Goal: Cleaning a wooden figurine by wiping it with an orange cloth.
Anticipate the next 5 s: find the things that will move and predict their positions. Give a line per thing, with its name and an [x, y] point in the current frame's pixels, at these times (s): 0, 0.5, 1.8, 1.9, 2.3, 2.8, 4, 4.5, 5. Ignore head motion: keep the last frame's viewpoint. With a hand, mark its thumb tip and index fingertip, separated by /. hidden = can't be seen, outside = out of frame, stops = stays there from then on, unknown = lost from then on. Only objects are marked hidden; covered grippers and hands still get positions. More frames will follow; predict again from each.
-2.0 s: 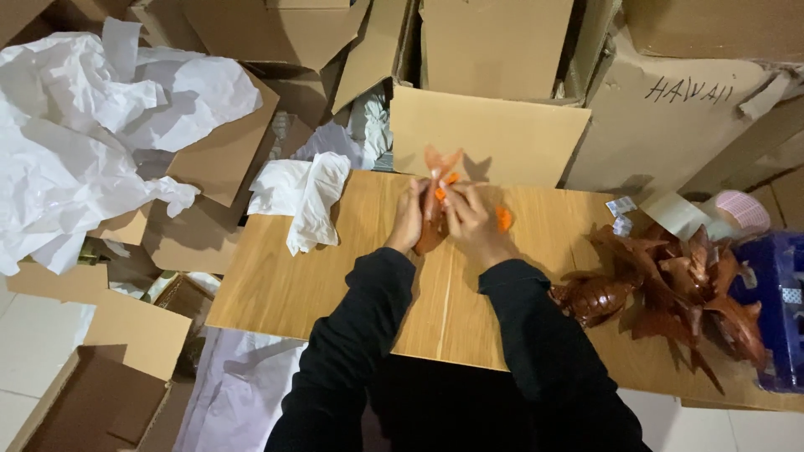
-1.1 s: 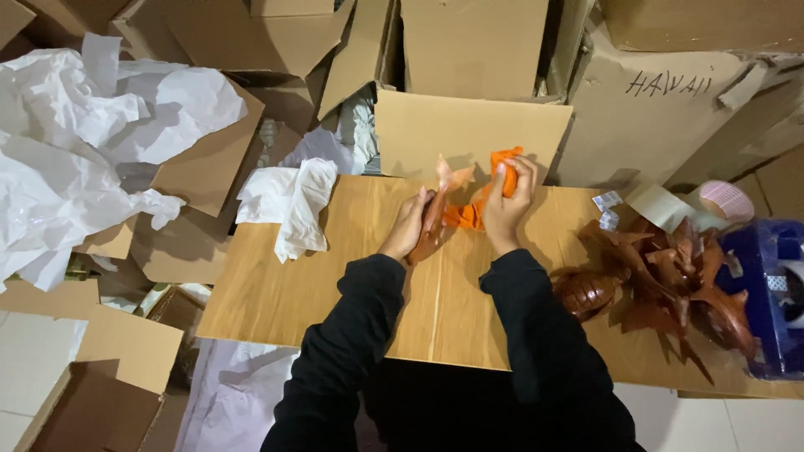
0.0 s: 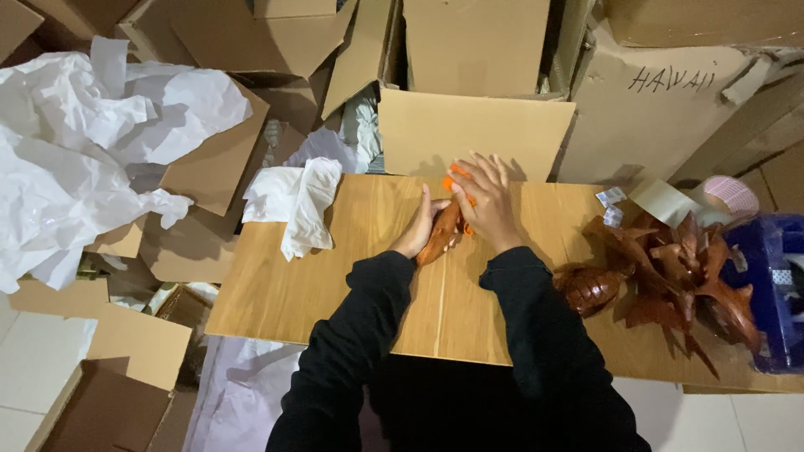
wooden dolphin figurine: [446, 222] [426, 215] [421, 206] [416, 206] [438, 216] [422, 206] [437, 215] [437, 215] [433, 210]
orange cloth: [460, 191] [469, 217] [445, 217] [439, 224] [467, 205] [446, 214] [459, 218] [457, 221] [449, 225]
left hand: [425, 184]/[462, 215] [398, 169]/[444, 181] [415, 173]/[439, 186] [405, 172]/[431, 182] [426, 183]/[456, 194] [405, 172]/[433, 181] [430, 183]/[445, 221] [432, 185]/[440, 226] [413, 183]/[440, 214]
right hand: [452, 186]/[447, 176] [418, 205]/[414, 207] [419, 207]/[421, 204] [409, 214]/[413, 211] [455, 183]/[461, 182] [427, 209]/[419, 200] [445, 188]/[443, 185] [448, 191]/[443, 188] [439, 201]/[433, 200]

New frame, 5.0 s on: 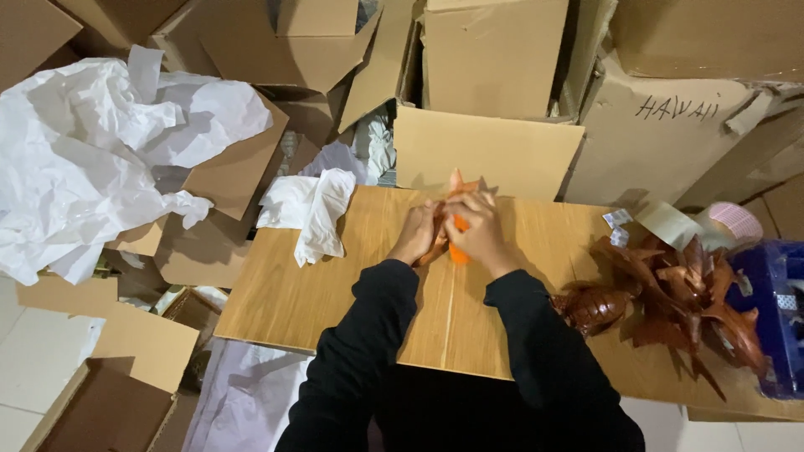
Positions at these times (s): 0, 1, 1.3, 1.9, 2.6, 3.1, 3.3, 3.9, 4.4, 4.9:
wooden dolphin figurine: [443, 223] [433, 216] [444, 224] [425, 213] [412, 211] [410, 207] [409, 205] [425, 195] [414, 195] [400, 194]
orange cloth: [459, 239] [449, 243] [469, 235] [441, 247] [434, 252] [433, 235] [435, 234] [437, 222] [431, 240] [442, 239]
left hand: [426, 196]/[450, 228] [413, 187]/[449, 194] [423, 194]/[456, 205] [399, 185]/[440, 190] [387, 181]/[426, 189] [387, 184]/[416, 189] [396, 185]/[418, 185] [421, 191]/[426, 185] [404, 186]/[405, 181] [385, 176]/[405, 177]
right hand: [450, 215]/[444, 214] [436, 224]/[428, 221] [471, 197]/[464, 194] [426, 228]/[420, 226] [422, 234]/[414, 231] [420, 228]/[418, 209] [425, 221]/[426, 206] [435, 214]/[429, 194] [426, 225]/[417, 220] [436, 214]/[438, 203]

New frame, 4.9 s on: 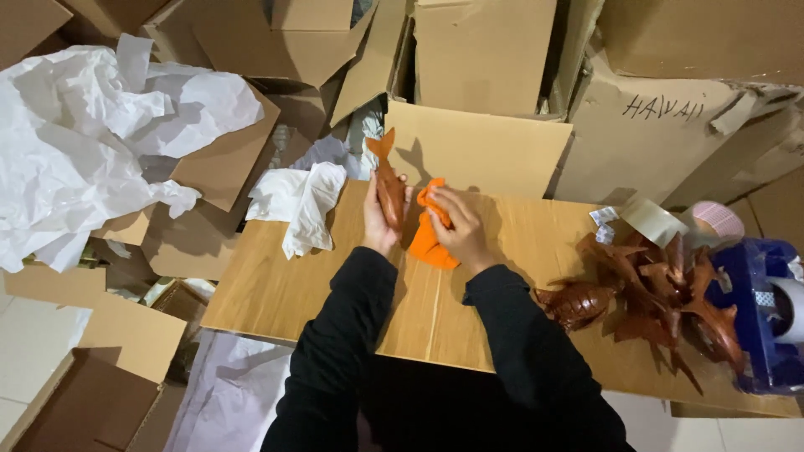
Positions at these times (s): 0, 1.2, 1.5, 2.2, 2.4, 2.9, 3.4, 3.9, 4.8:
wooden dolphin figurine: [389, 188] [402, 215] [402, 213] [410, 200] [419, 192] [415, 205] [425, 206] [410, 202] [446, 238]
orange cloth: [430, 234] [431, 236] [425, 254] [434, 235] [439, 221] [437, 227] [411, 229] [435, 245] [476, 228]
left hand: [375, 170]/[395, 172] [402, 185]/[403, 198] [402, 184]/[401, 197] [397, 174]/[409, 177] [410, 175]/[423, 170] [407, 180]/[429, 189] [421, 192]/[430, 201] [406, 183]/[418, 188] [459, 217]/[467, 218]
right hand: [424, 209]/[426, 198] [431, 201]/[437, 201] [404, 210]/[397, 210] [407, 221]/[425, 206] [419, 213]/[435, 193] [431, 209]/[427, 196] [415, 233]/[412, 232] [394, 252]/[398, 257] [480, 183]/[482, 192]

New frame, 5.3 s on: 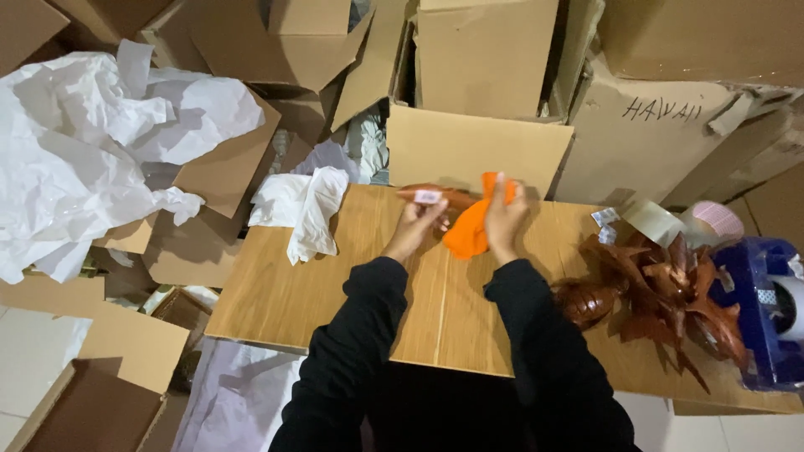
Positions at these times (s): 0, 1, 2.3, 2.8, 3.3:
wooden dolphin figurine: [452, 198] [423, 194] [441, 192] [416, 199] [440, 217]
orange cloth: [475, 222] [443, 217] [456, 212] [432, 230] [448, 220]
left hand: [435, 200]/[434, 193] [421, 189]/[415, 175] [439, 218]/[421, 169] [394, 180]/[409, 167] [428, 205]/[452, 206]
right hand: [501, 178]/[500, 184] [438, 212]/[447, 192] [459, 193]/[468, 181] [420, 224]/[425, 213] [447, 202]/[445, 188]

